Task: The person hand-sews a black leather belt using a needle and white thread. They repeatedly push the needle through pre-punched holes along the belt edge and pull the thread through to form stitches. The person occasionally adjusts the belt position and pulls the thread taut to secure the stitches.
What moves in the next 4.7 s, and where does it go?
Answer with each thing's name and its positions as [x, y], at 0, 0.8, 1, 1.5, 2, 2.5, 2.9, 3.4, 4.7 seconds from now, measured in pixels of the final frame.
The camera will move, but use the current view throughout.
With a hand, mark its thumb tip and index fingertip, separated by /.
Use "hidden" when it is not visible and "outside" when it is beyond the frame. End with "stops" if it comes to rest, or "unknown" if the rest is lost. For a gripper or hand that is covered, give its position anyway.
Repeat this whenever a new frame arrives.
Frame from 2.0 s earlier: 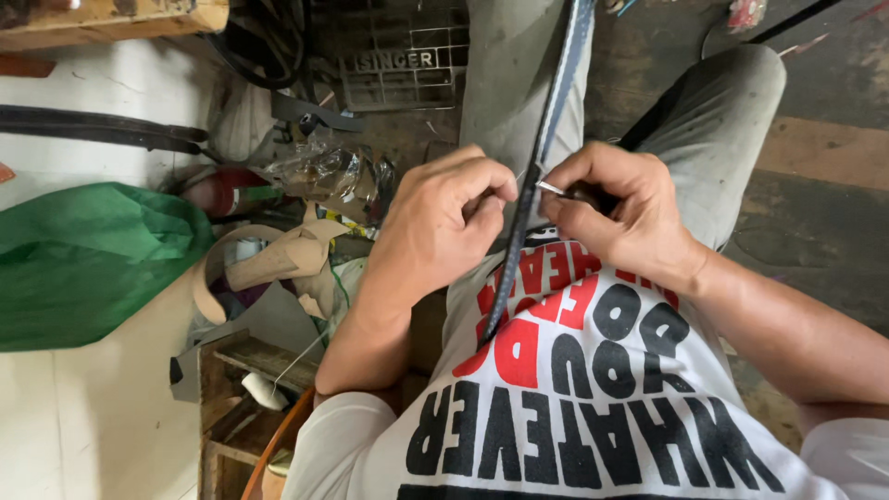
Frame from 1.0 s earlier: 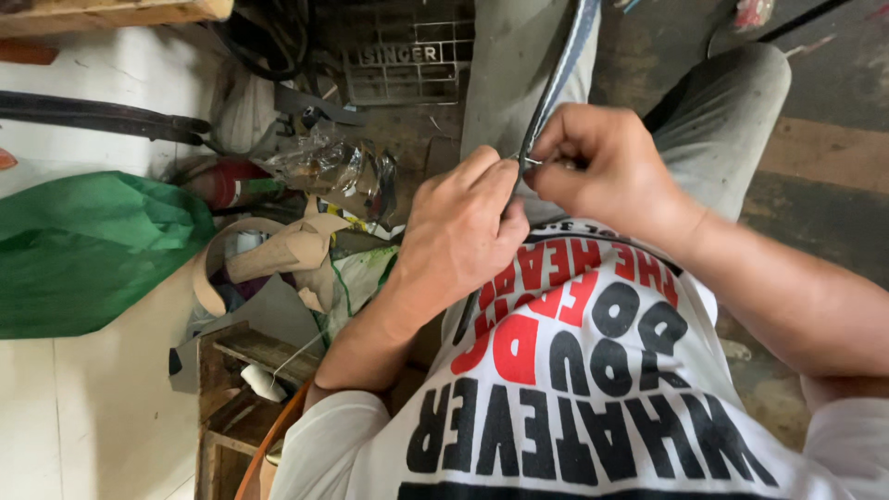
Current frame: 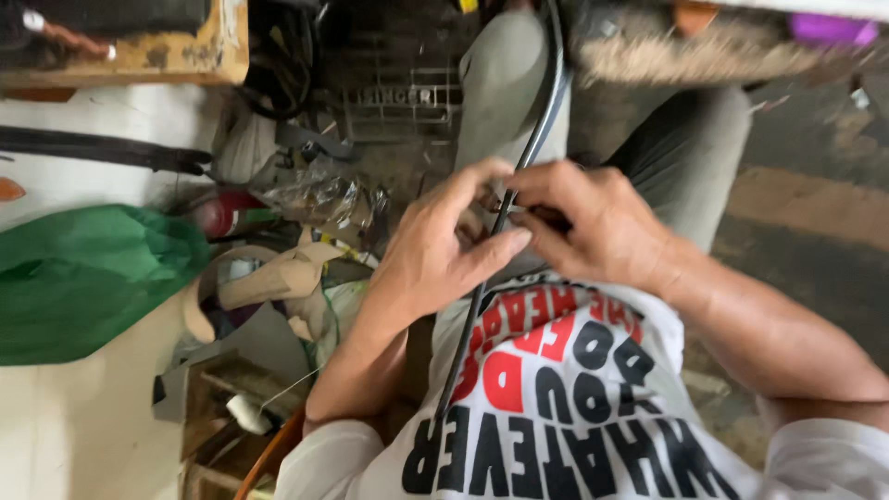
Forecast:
black leather belt: [522, 164] outside outside outside outside outside outside outside outside
wooden-handled stitching awl: [545, 215] [556, 16] outside [562, 26] [572, 37] [581, 7] [588, 5] [595, 14] hidden
white thread: [497, 203] [489, 28] [485, 4] [512, 31] [522, 22] [526, 22] [532, 25] hidden [536, 109]
left hand: [525, 237]/[511, 167] [499, 55]/[482, 21] [503, 28]/outside [524, 50]/[515, 23] [533, 36]/[519, 33] [538, 31]/[524, 30] [541, 31]/[530, 24] [554, 11]/[543, 11] [356, 266]/[356, 269]
right hand: [524, 213]/[511, 184] [530, 31]/[528, 2] outside [582, 50]/[563, 30] [584, 71]/[582, 26] [603, 35]/[593, 6] [603, 29]/[592, 2] [594, 41]/[587, 12] outside

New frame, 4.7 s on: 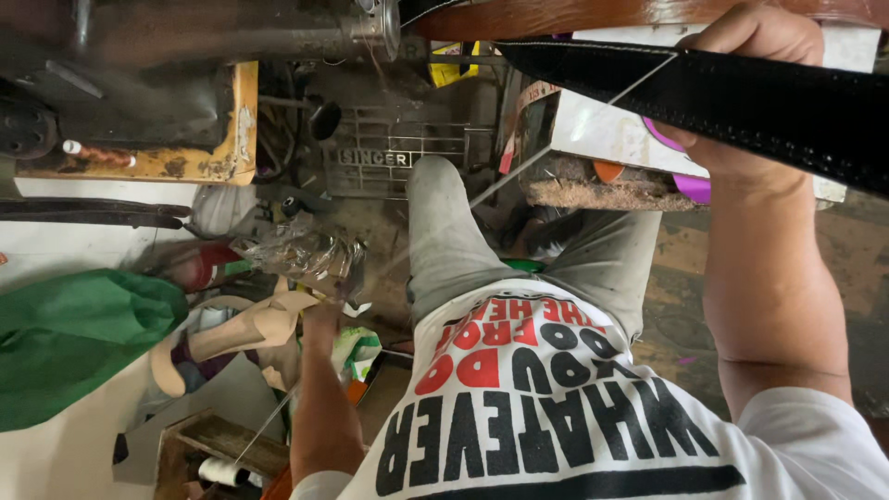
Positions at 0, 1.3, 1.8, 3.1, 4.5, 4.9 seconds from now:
black leather belt: [722, 97] [653, 183] [658, 140] [698, 123] [520, 207] [562, 196]
white thread: [507, 178] [571, 134] [486, 113] hidden [511, 194] [522, 157]
left hand: [336, 313]/[334, 316] [558, 59]/[561, 69] [402, 150]/[408, 140] unknown
right hand: [672, 102]/[696, 78] [619, 117]/[610, 123] [638, 85]/[623, 87] [671, 92]/[644, 96] [531, 207]/[532, 199] [558, 155]/[559, 156]

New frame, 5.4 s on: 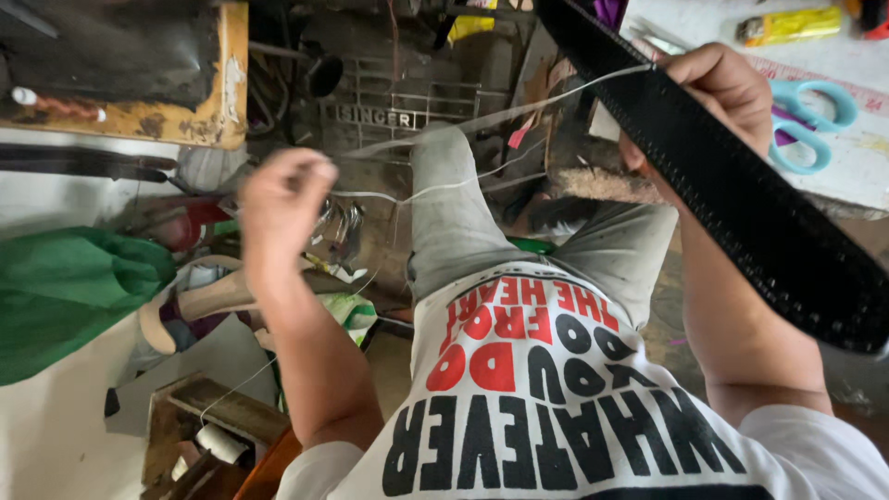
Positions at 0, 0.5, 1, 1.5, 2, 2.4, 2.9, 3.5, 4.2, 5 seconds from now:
black leather belt: [688, 146] [685, 151] [666, 157] [563, 209] [576, 241] [559, 236] [548, 224] [537, 245] stops
wooden-handled stitching awl: hidden hidden hidden [605, 177] [623, 243] [611, 222] [592, 228] [577, 250] [571, 229] [570, 225]
white thread: [465, 132] [562, 122] [472, 161] [559, 168] [552, 183] [546, 194] [540, 206] [531, 235] [516, 229] [500, 225]
left hand: [336, 171]/[333, 154] [526, 178]/[533, 179] [317, 199]/[272, 168] [558, 186]/[560, 137] [569, 233]/[572, 188] [560, 216]/[571, 181] [534, 227]/[540, 192] [540, 260]/[548, 214] [496, 241]/[495, 244] [446, 229]/[455, 200]
right hand: [677, 84]/[667, 90] [676, 83]/[664, 92] [650, 93]/[643, 104] [580, 182]/[578, 168] [590, 234]/[587, 217] [588, 222]/[582, 210] [562, 235]/[559, 218] [554, 242]/[553, 232] [548, 233]/[553, 238] [550, 231]/[556, 243]

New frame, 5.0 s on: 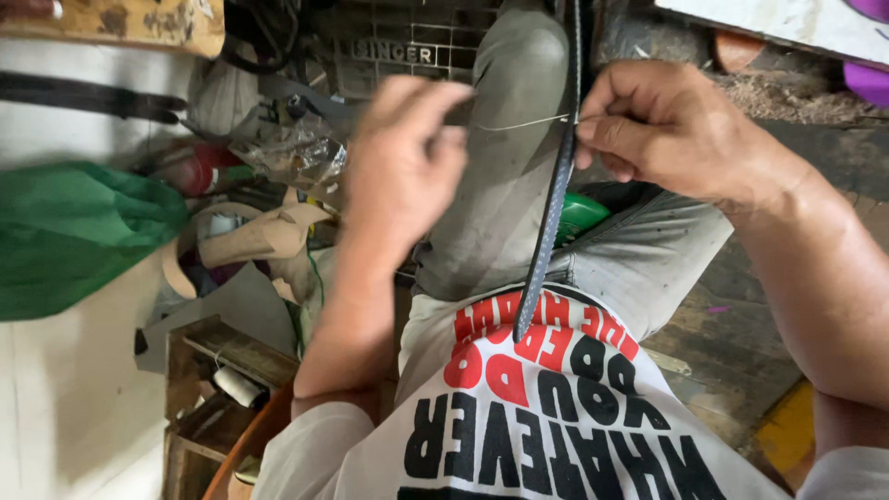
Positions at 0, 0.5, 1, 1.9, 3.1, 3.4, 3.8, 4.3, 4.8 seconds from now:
black leather belt: [567, 146] [560, 136] [565, 143] [568, 143] [552, 140] [558, 136] [540, 134] [538, 125] [559, 133]
wooden-handled stitching awl: [606, 121] [594, 120] [604, 120] [615, 167] [603, 132] [600, 142] [566, 177] [572, 149] [598, 154]
white thread: [517, 125] [511, 137] [546, 119] [552, 139] [544, 125] [532, 154] [497, 181] [517, 142] [547, 147]
left hand: [450, 130]/[461, 91] [504, 153]/[521, 140] [527, 142]/[538, 160] [567, 208]/[538, 168] [548, 186]/[535, 133] [506, 199]/[518, 187] [528, 213]/[524, 153] [529, 175]/[528, 135] [550, 181]/[546, 139]
right hand: [579, 130]/[586, 146] [570, 132]/[576, 143] [575, 126]/[585, 145] [582, 171]/[569, 151] [579, 141]/[572, 131] [569, 150]/[580, 138] [542, 178]/[541, 161] [548, 147]/[553, 132] [566, 152]/[574, 153]

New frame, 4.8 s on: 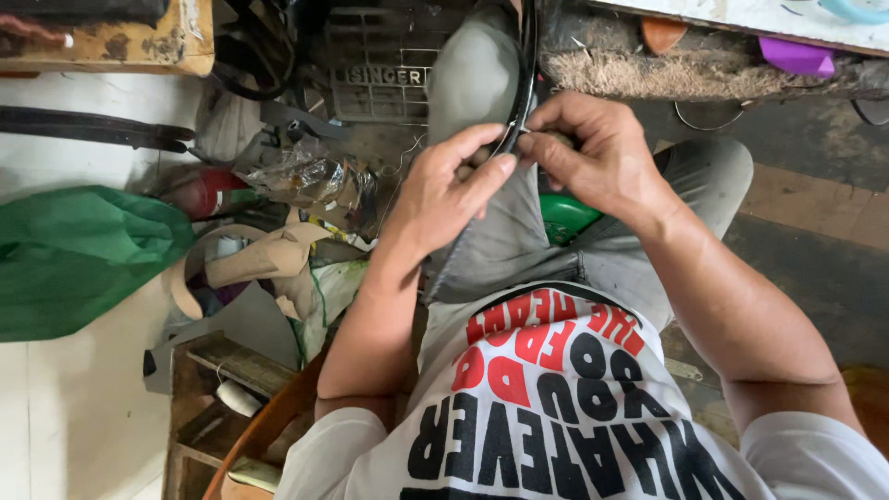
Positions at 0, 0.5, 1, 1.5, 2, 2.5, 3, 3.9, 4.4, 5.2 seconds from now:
black leather belt: [515, 122] [518, 149] [510, 174] [513, 176] [511, 180] [508, 179] [518, 180] [516, 177] stops
wooden-handled stitching awl: [553, 139] [548, 151] [549, 148] [554, 145] [556, 150] [553, 156] [560, 157] [563, 196] [566, 162] [564, 161]
white thread: [506, 136] [509, 152] [492, 170] [504, 154] [513, 158] [512, 160] [509, 158] [534, 156] stops
left hand: [508, 165]/[507, 131] [513, 183]/[518, 146] [475, 191]/[479, 197] [485, 152]/[499, 156] [489, 174]/[502, 177] [486, 175]/[502, 179] [499, 171]/[506, 157] [517, 212]/[507, 170] [509, 212]/[504, 181] [506, 214]/[494, 191]
right hand: [524, 139]/[531, 139] [530, 145]/[538, 154] [525, 145]/[532, 156] [525, 159]/[535, 165] [522, 148]/[536, 155] [524, 151]/[530, 159] [527, 155]/[531, 142] [546, 192]/[537, 172] [538, 154]/[533, 155] [537, 156]/[529, 153]

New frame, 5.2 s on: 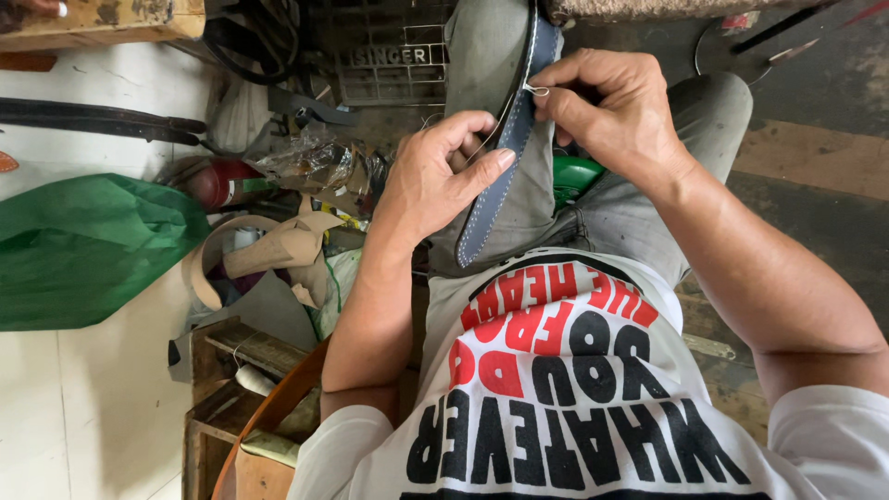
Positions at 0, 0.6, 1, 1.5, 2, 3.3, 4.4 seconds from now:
black leather belt: [518, 118] [529, 128] [539, 133] [538, 133] [529, 132] [540, 127] [549, 120]
wooden-handled stitching awl: [572, 94] [574, 111] [621, 130] [620, 102] [585, 92] [574, 64] [585, 73]
white thread: [535, 90] [480, 102] [489, 89] [510, 90] [501, 91] [514, 96] [522, 86]
left hand: [510, 156]/[498, 135] [442, 127]/[450, 127] [442, 114]/[440, 111] [536, 164]/[524, 104] [523, 161]/[520, 101] [498, 104]/[500, 104] [515, 104]/[520, 82]
right hand: [542, 91]/[533, 88] [526, 119]/[545, 120] [587, 135]/[604, 125] [585, 97]/[581, 94] [557, 98]/[547, 94] [556, 82]/[546, 78] [543, 96]/[548, 90]

